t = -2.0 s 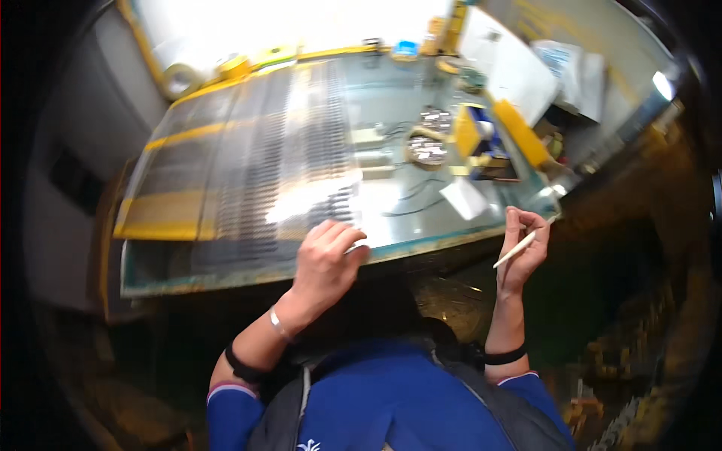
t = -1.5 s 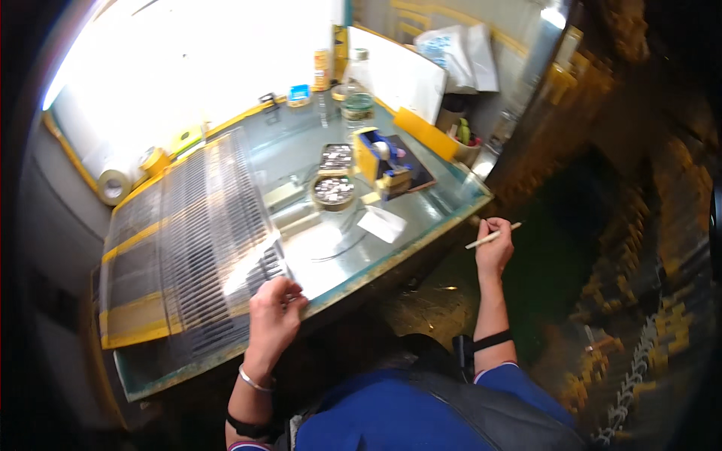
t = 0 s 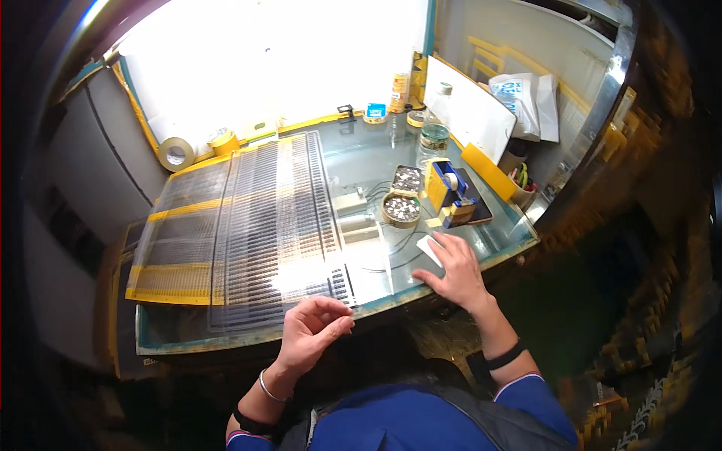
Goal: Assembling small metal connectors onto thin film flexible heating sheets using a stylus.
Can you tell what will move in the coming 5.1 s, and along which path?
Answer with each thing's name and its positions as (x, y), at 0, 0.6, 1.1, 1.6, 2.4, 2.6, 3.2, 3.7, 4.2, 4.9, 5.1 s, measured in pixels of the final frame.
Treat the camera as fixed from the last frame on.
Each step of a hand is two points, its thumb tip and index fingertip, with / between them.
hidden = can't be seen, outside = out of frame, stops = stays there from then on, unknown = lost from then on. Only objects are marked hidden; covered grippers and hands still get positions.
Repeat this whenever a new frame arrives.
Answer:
folded white tissue: (430, 247) (462, 105) (442, 88) (454, 93) (462, 91) (461, 98) (413, 191) (345, 314) (383, 284) (429, 246) (428, 246)
left hand: (345, 322)/(340, 311) (278, 329)/(285, 339) (279, 353)/(280, 356) (296, 362)/(295, 353) (297, 350)/(304, 342) (304, 349)/(311, 342) (327, 318)/(326, 301) (337, 320)/(336, 304) (347, 315)/(347, 304) (355, 271)/(349, 264) (385, 218)/(374, 216)
right hand: (415, 276)/(432, 242) (462, 111)/(462, 103) (446, 88)/(448, 84) (450, 97)/(458, 84) (456, 96)/(463, 82) (450, 102)/(457, 88) (410, 207)/(393, 195) (363, 319)/(346, 311) (388, 285)/(383, 281) (423, 251)/(428, 230) (425, 249)/(430, 231)

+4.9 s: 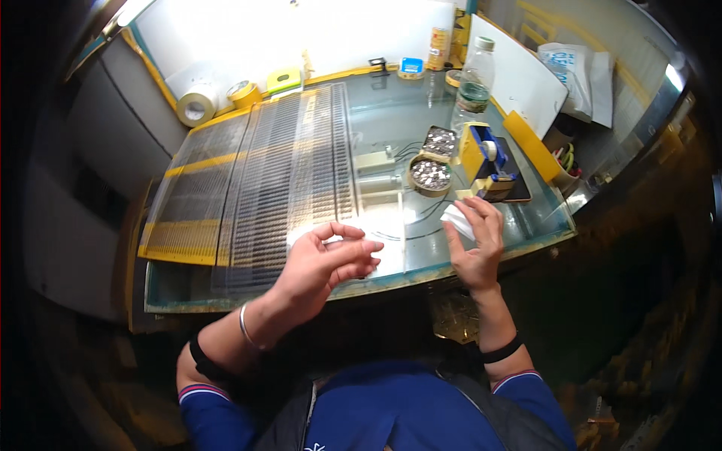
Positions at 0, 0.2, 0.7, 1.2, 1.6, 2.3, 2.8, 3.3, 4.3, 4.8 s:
white craft knife stylus: (403, 225) (403, 225) (403, 225) (403, 225) (403, 225) (403, 225) (393, 213) (418, 227) (411, 232) (414, 235)
clear film sheet with black stripes: (288, 186) (288, 186) (288, 186) (288, 186) (286, 193) (236, 185) (232, 171) (280, 154) stops
clear film sheet with fine dotted pattern: hidden hidden hidden hidden hidden (265, 200) (265, 200) (238, 215) (55, 232) (258, 213)
yellow-edged mesh sheet: (190, 214) (190, 214) (190, 214) (190, 214) (190, 214) (190, 214) (190, 214) (211, 224) (237, 248) (237, 248)
left hand: (366, 243)/(361, 233) (410, 184)/(398, 180) (418, 164)/(414, 164) (204, 254)/(198, 243) (230, 270)/(228, 274) (177, 293)/(180, 278) (224, 231)/(227, 224) (319, 271)/(303, 222) unknown
right hand: (449, 225)/(457, 203) (452, 223)/(459, 204) (455, 222)/(460, 207) (439, 229)/(441, 214) (341, 260)/(350, 222) (367, 248)/(366, 227) (404, 229)/(391, 212) (426, 228)/(408, 213) (404, 236)/(400, 218) (392, 235)/(400, 220)

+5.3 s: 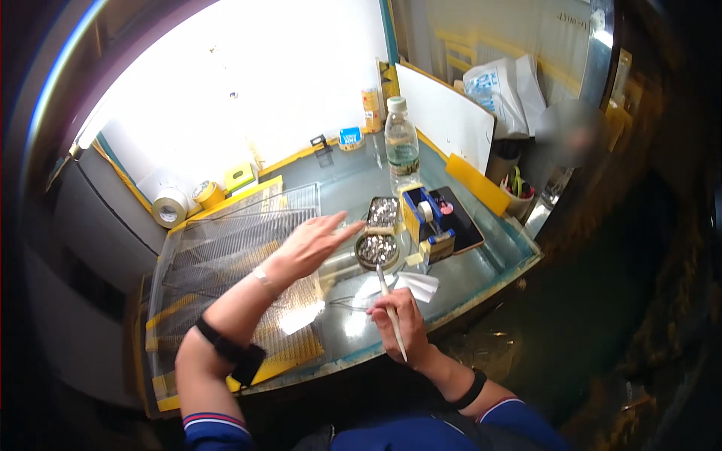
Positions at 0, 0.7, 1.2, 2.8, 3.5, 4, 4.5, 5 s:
white craft knife stylus: (391, 312) (397, 310) (408, 313) (367, 378) (365, 361) (352, 356) (350, 366) (350, 367)
clear film sheet with fine dotted pattern: (231, 304) (231, 304) (231, 304) (236, 333) (234, 328) (236, 321) stops
joined pair of tins of metal connectors: (380, 233) (369, 237) (369, 245) stops
left hand: (330, 238)/(363, 220) (365, 256)/(353, 221) (326, 293)/(319, 280) (331, 375)/(324, 357) (328, 362)/(323, 356) (328, 348)/(322, 342) (311, 351)/(319, 348) (317, 354)/(324, 348)
right hand: (375, 309)/(381, 301) (378, 312)/(385, 302) (400, 302)/(393, 288) (358, 367)/(349, 363) (345, 343)/(342, 337) (342, 347)/(338, 343) (326, 352)/(324, 339) (327, 353)/(328, 339)

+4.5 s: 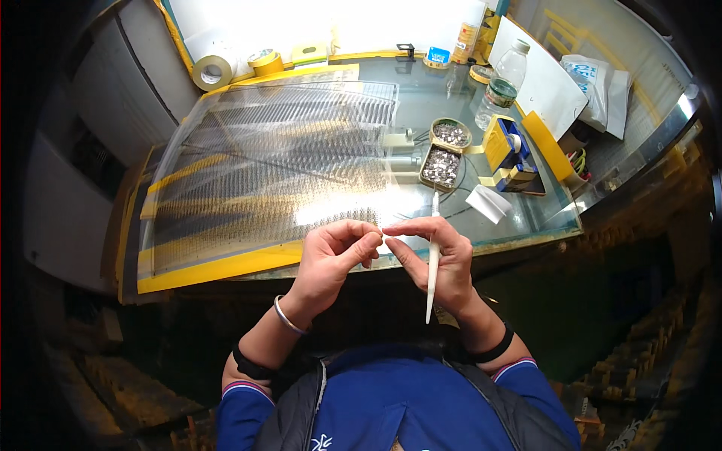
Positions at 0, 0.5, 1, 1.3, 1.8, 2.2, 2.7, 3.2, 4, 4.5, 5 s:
white craft knife stylus: (433, 259) (434, 260) (438, 262) (435, 265) (433, 268) (433, 269) (451, 260) (513, 260) (555, 277) (563, 273) (446, 282)
clear film sheet with fine dotted pattern: (265, 192) (265, 192) (265, 192) (265, 192) (265, 192) (265, 192) (265, 192) (265, 192) (265, 192) (279, 194) (280, 192)
left hand: (374, 237)/(381, 237) (381, 242)/(387, 239) (385, 248)/(388, 235) (390, 251)/(391, 237) (388, 249)/(393, 242) (389, 248)/(394, 242) (381, 239)/(390, 244) (427, 177)/(424, 180) (379, 221)/(367, 181) (376, 255)/(382, 231) (379, 265)/(381, 248)
right hand: (390, 242)/(396, 226) (392, 243)/(403, 226) (396, 247)/(412, 236) (397, 249)/(411, 241) (396, 250)/(413, 248) (393, 253)/(415, 256) (406, 243)/(425, 241) (483, 232)/(499, 235) (554, 251)/(558, 260) (564, 251)/(567, 253) (420, 266)/(415, 252)

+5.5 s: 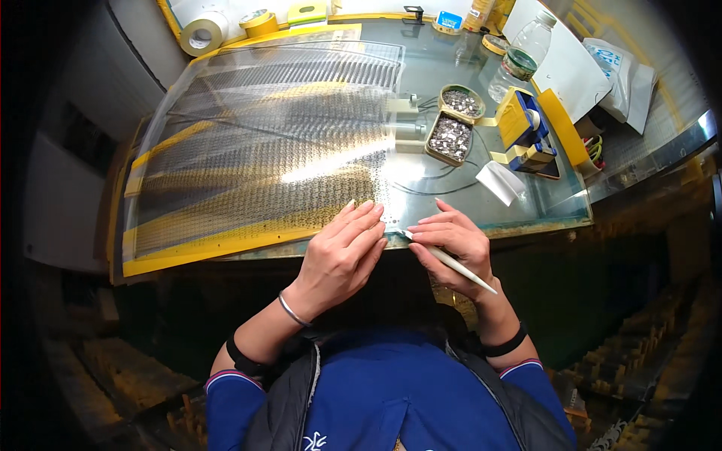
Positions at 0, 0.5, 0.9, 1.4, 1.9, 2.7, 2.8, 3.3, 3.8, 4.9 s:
white craft knife stylus: (450, 260) (453, 261) (451, 260) (446, 262) (433, 274) (447, 266) (447, 267) (441, 268) (454, 253) (430, 248)
left hand: (381, 242)/(384, 225) (380, 243)/(383, 227) (381, 243)/(384, 227) (381, 242)/(383, 228) (381, 241)/(383, 230) (377, 248)/(379, 239) (378, 247)/(378, 239) (378, 247)/(379, 239) (379, 243)/(378, 234) (384, 229)/(386, 222)
right hand: (415, 246)/(415, 238) (415, 245)/(415, 239) (415, 244)/(414, 238) (414, 245)/(414, 239) (408, 246)/(411, 244) (416, 254)/(416, 246) (417, 254)/(416, 247) (412, 253)/(412, 248) (417, 231)/(419, 220) (407, 230)/(410, 221)

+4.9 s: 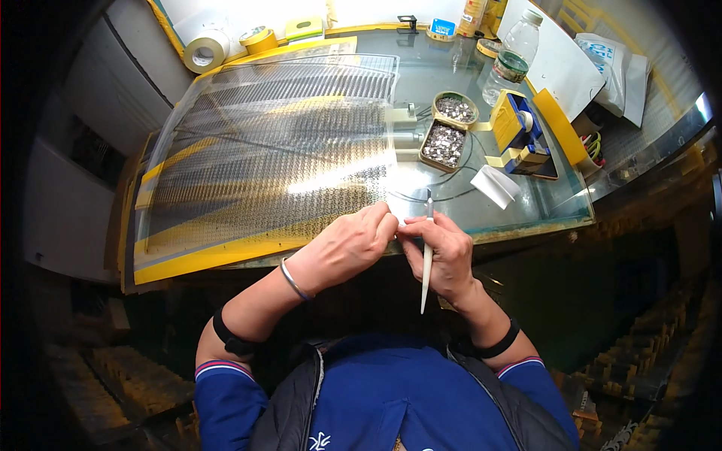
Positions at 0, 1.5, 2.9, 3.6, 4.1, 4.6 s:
white craft knife stylus: (428, 254) (429, 258) (537, 259) (459, 219) (462, 216) (451, 222)
clear film sheet with fine dotted pattern: (269, 175) (265, 189) (262, 171) (262, 171) (262, 171) (251, 179)
left hand: (382, 236)/(384, 230) (387, 258)/(387, 242) (384, 224)/(384, 218) (429, 133)/(437, 127) (423, 207)/(426, 156) (369, 262)/(364, 197)
right hand: (405, 237)/(406, 227) (402, 237)/(418, 243) (538, 224)/(544, 226) (443, 194)/(449, 188) (447, 190)/(451, 186) (437, 196)/(440, 191)

